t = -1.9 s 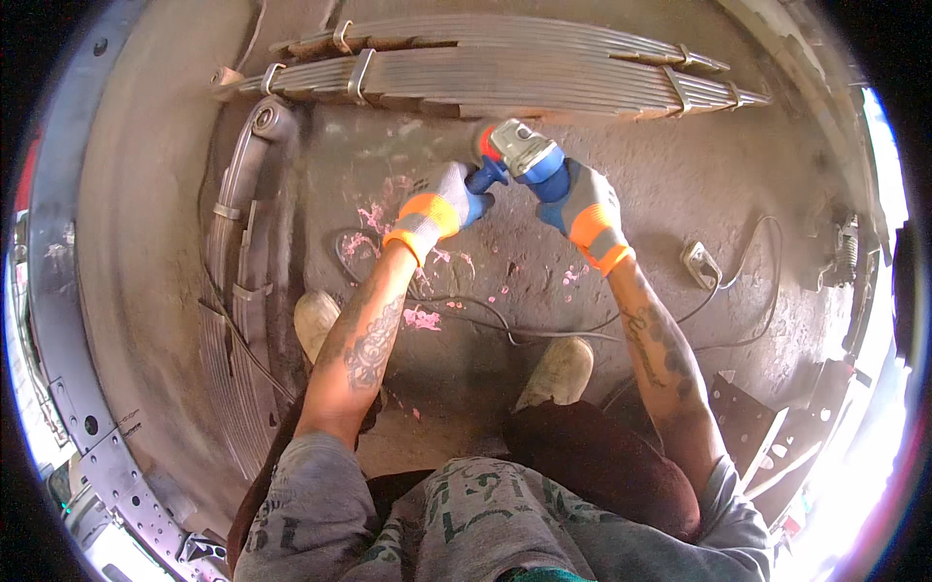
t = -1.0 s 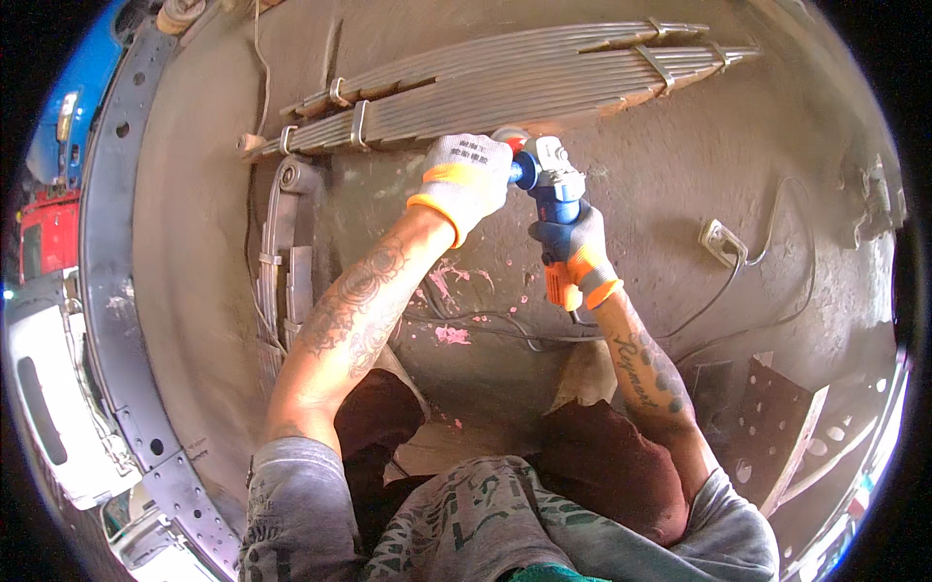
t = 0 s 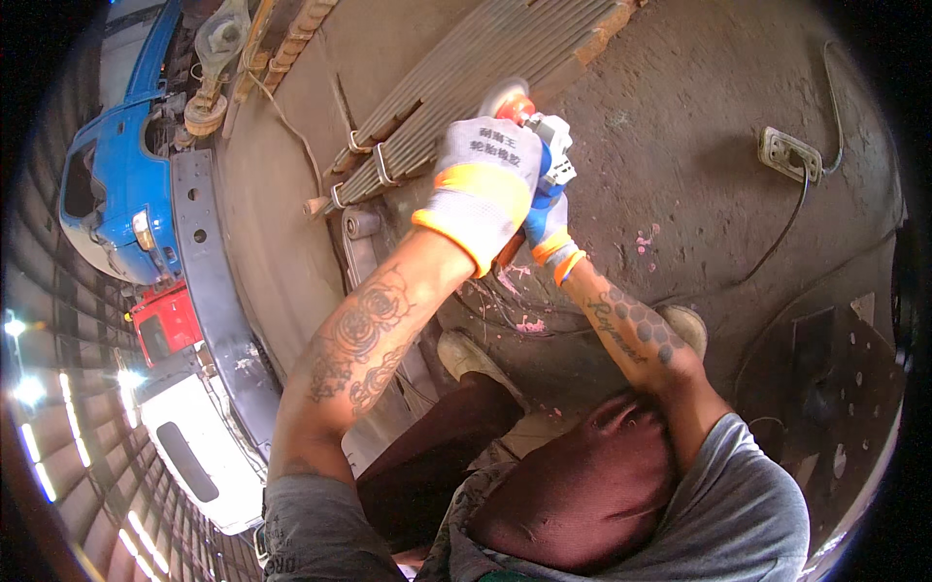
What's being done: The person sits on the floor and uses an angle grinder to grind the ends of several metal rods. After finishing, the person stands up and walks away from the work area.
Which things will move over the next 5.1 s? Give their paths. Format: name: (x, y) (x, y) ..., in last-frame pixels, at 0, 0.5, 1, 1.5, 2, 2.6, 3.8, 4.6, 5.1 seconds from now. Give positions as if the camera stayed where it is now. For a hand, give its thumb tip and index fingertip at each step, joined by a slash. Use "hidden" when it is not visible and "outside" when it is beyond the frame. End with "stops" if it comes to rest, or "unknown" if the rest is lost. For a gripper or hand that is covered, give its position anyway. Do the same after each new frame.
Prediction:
blue and orange angle grinder: (546, 163) (543, 158) (548, 148) (561, 129) (549, 158) (524, 171) (535, 170) (532, 166) (517, 181)
left hand: (510, 164)/(503, 158) (518, 179)/(510, 167) (529, 174)/(521, 165) (548, 152)/(543, 152) (531, 174)/(518, 157) (509, 203)/(492, 181) (527, 188)/(515, 174) (520, 174)/(512, 159) (509, 193)/(500, 176)
right hand: (503, 195)/(514, 172) (500, 193)/(506, 174) (496, 198)/(502, 177) (490, 191)/(497, 168) (490, 191)/(496, 170) (480, 208)/(490, 180) (497, 192)/(494, 179) (481, 202)/(490, 180) (473, 217)/(481, 195)

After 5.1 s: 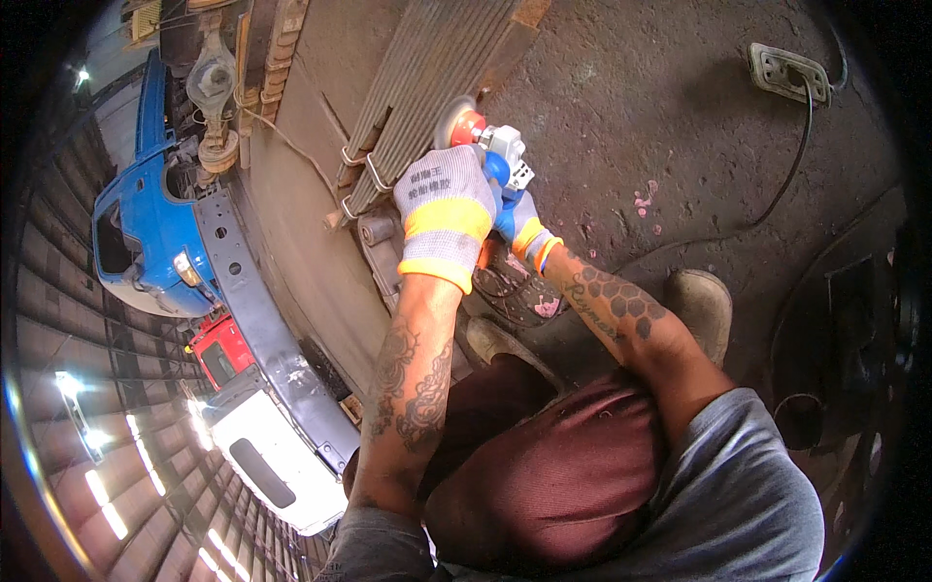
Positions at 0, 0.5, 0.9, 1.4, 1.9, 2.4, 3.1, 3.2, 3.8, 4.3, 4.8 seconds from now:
blue and orange angle grinder: (502, 163) (518, 153) (510, 156) (529, 119) (531, 114) (524, 118) (494, 148) (489, 146) (527, 115) (524, 122) (521, 126)
left hand: (484, 182)/(476, 165) (497, 167)/(484, 151) (494, 168)/(480, 161) (519, 138)/(501, 127) (517, 121)/(497, 115) (505, 137)/(477, 114) (478, 192)/(454, 179) (478, 187)/(455, 173) (506, 142)/(487, 122) (491, 136)/(469, 112) (492, 136)/(463, 105)
right hand: (472, 206)/(478, 181) (475, 194)/(482, 170) (475, 198)/(479, 175) (488, 154)/(488, 137) (477, 154)/(488, 130) (474, 148)/(492, 121) (466, 191)/(468, 161) (470, 186)/(472, 157) (487, 145)/(491, 126) (466, 149)/(491, 125) (464, 147)/(488, 125)

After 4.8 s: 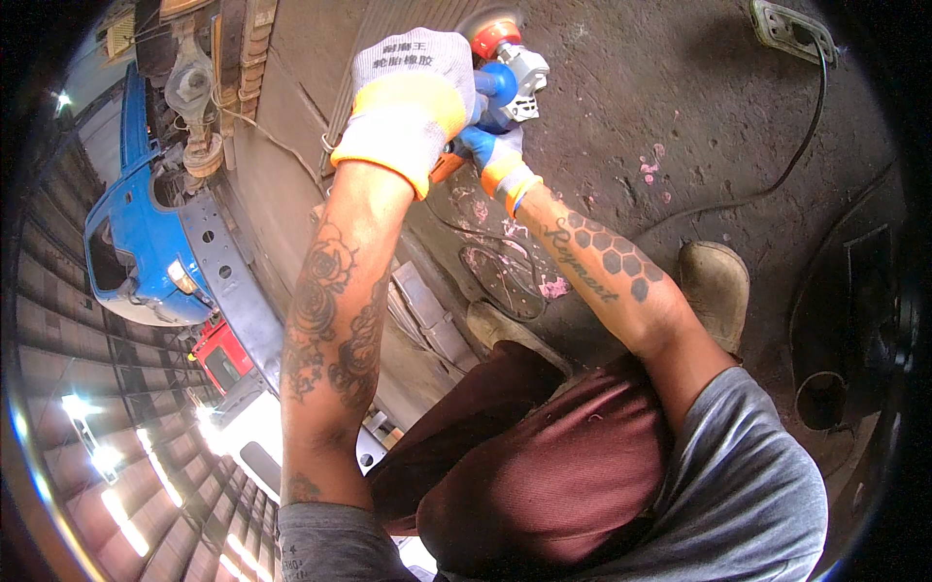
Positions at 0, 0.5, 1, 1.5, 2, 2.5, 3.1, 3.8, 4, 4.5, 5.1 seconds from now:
blue and orange angle grinder: (504, 96) (489, 103) (464, 125) (477, 158) (480, 147) (499, 142) (515, 106) (506, 131) (523, 129) (508, 164) (525, 130)
left hand: (472, 107)/(437, 77) (457, 116)/(419, 86) (430, 162)/(395, 151) (463, 186)/(429, 171) (474, 154)/(434, 148) (492, 123)/(460, 120) (506, 96)/(464, 82) (509, 91)/(478, 72) (534, 73)/(505, 58) (502, 111)/(475, 106) (516, 89)/(505, 91)
right hand: (443, 126)/(468, 101) (438, 128)/(462, 105) (431, 165)/(445, 139) (448, 192)/(455, 169) (452, 189)/(455, 162) (456, 182)/(460, 156) (461, 146)/(469, 123) (456, 159)/(464, 142) (467, 140)/(475, 126) (451, 180)/(457, 165) (463, 160)/(459, 146)

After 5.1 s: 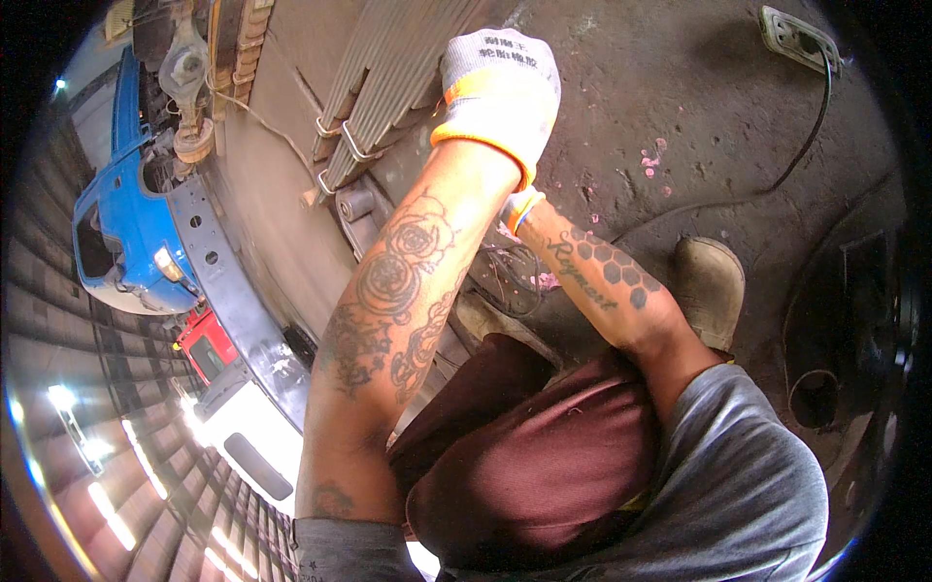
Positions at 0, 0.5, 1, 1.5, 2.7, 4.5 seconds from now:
blue and orange angle grinder: (543, 113) (558, 86) (582, 47) (538, 84) outside (639, 59)
left hand: (529, 74)/(517, 76) (551, 35)/(531, 21) outside (518, 48)/(441, 31) (533, 206)/(517, 112) (623, 138)/(579, 98)
right hand: (467, 144)/(463, 130) (482, 97)/(489, 82) (493, 66)/(502, 59) (460, 117)/(472, 101) outside (657, 177)/(665, 169)

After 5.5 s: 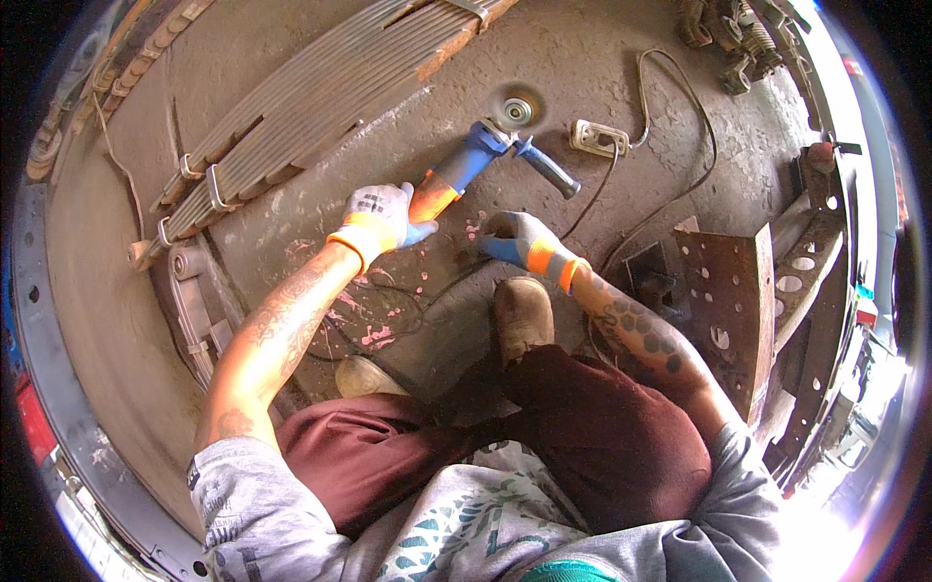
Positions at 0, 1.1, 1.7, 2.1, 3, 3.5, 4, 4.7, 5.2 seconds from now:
left hand: (431, 227)/(399, 201) outside (115, 559)/(121, 553) unknown
right hand: (484, 243)/(488, 235) (724, 536)/(718, 528) outside outside outside outside (602, 536)/(585, 527) (555, 546)/(554, 536) (700, 503)/(697, 491)

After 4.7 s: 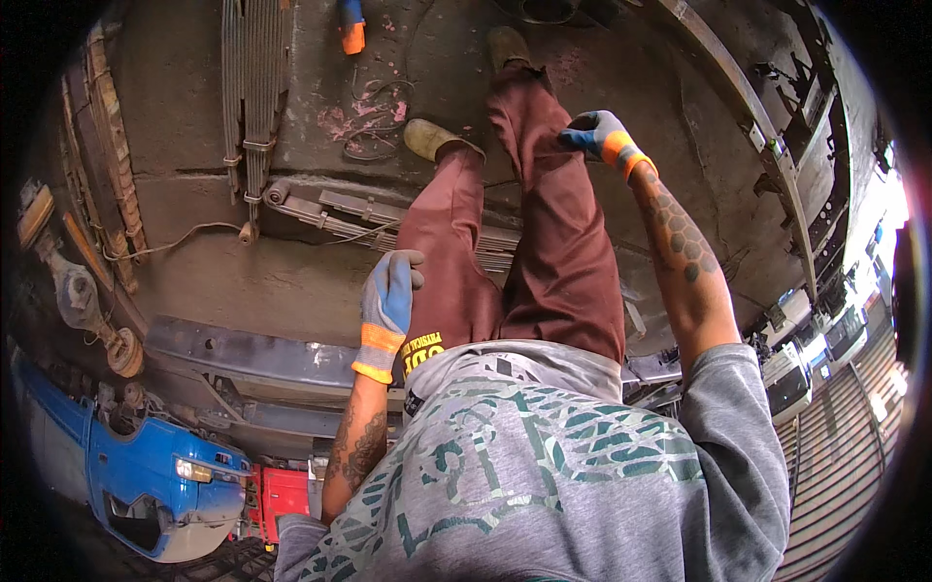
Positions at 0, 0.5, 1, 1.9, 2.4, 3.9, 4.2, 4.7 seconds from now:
gray, blue and orange work glove: hidden hidden hidden hidden hidden (789, 331) (795, 351) (796, 326)
left hand: (404, 259)/(417, 260) (386, 251)/(401, 255) (401, 234)/(414, 240) (450, 298)/(431, 316) (598, 209)/(585, 173) (820, 296)/(810, 285) (836, 311)/(819, 316) (825, 304)/(812, 311)
right hand: (563, 134)/(570, 134) (625, 56)/(619, 51) (694, 102)/(682, 78) (691, 188)/(670, 174) (717, 278)/(723, 255) (784, 365)/(788, 348) (791, 360)/(796, 350) (792, 334)/(795, 327)

